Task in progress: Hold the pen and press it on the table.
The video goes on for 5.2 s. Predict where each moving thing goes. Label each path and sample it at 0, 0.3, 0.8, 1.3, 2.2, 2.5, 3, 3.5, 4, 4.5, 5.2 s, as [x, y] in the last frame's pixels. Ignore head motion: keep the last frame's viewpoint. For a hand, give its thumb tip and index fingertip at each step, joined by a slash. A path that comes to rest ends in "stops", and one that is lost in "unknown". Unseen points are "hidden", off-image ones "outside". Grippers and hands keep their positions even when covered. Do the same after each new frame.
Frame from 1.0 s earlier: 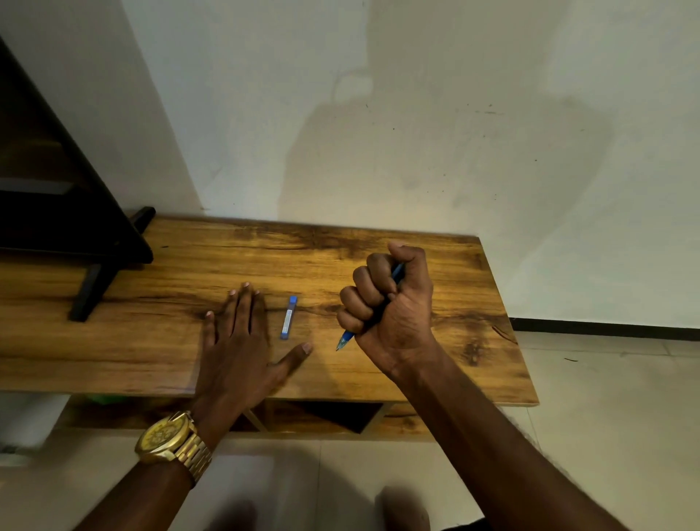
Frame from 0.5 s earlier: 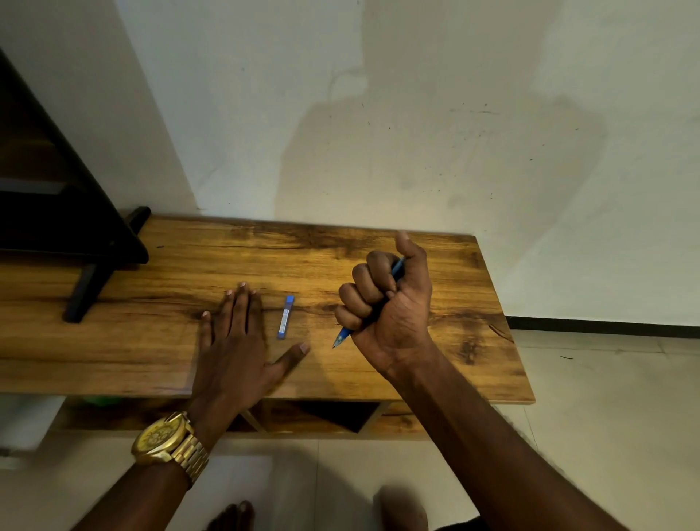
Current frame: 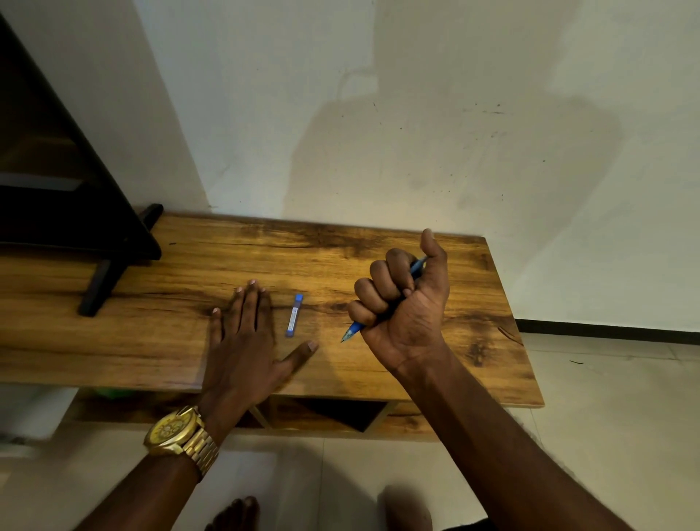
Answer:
blue mechanical pencil: [384, 300] [386, 298] [385, 299] [386, 299] [385, 299] [387, 298] [388, 296] [410, 289] [419, 287] stops
right hand: [413, 238]/[409, 293] [411, 238]/[410, 292] [411, 239]/[411, 292] [413, 239]/[413, 292] [413, 237]/[411, 292] [417, 236]/[412, 291] [419, 237]/[415, 291] [450, 248]/[439, 289] [460, 251]/[450, 286] stops

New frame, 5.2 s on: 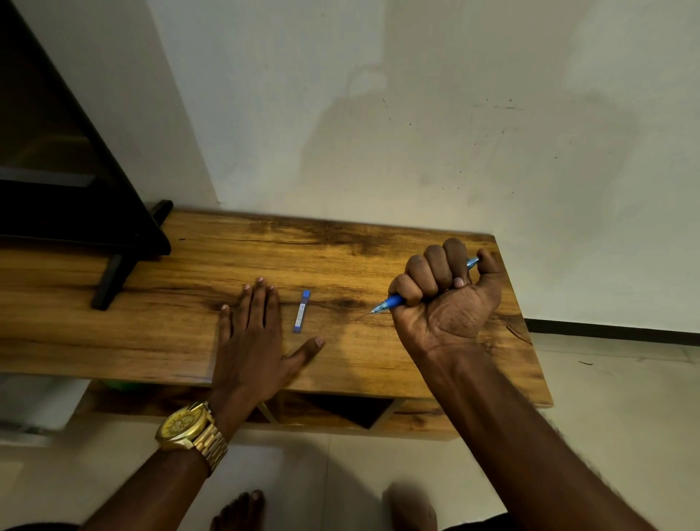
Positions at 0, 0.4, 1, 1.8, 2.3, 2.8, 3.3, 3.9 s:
blue mechanical pencil: [425, 286] [424, 286] [428, 284] [426, 287] [416, 292] [382, 273] [358, 300] [371, 311]
left hand: [321, 337]/[271, 282] [321, 337]/[271, 282] [307, 313]/[292, 289] [349, 324]/[329, 340] [350, 320]/[329, 338] [345, 313]/[332, 324] [290, 313]/[262, 279] [283, 319]/[258, 275]
right hand: [468, 249]/[456, 284] [467, 246]/[456, 284] [471, 251]/[458, 286] [464, 256]/[458, 286] [449, 258]/[444, 290] [401, 241]/[382, 255] [349, 303]/[359, 293] [383, 306]/[392, 294]

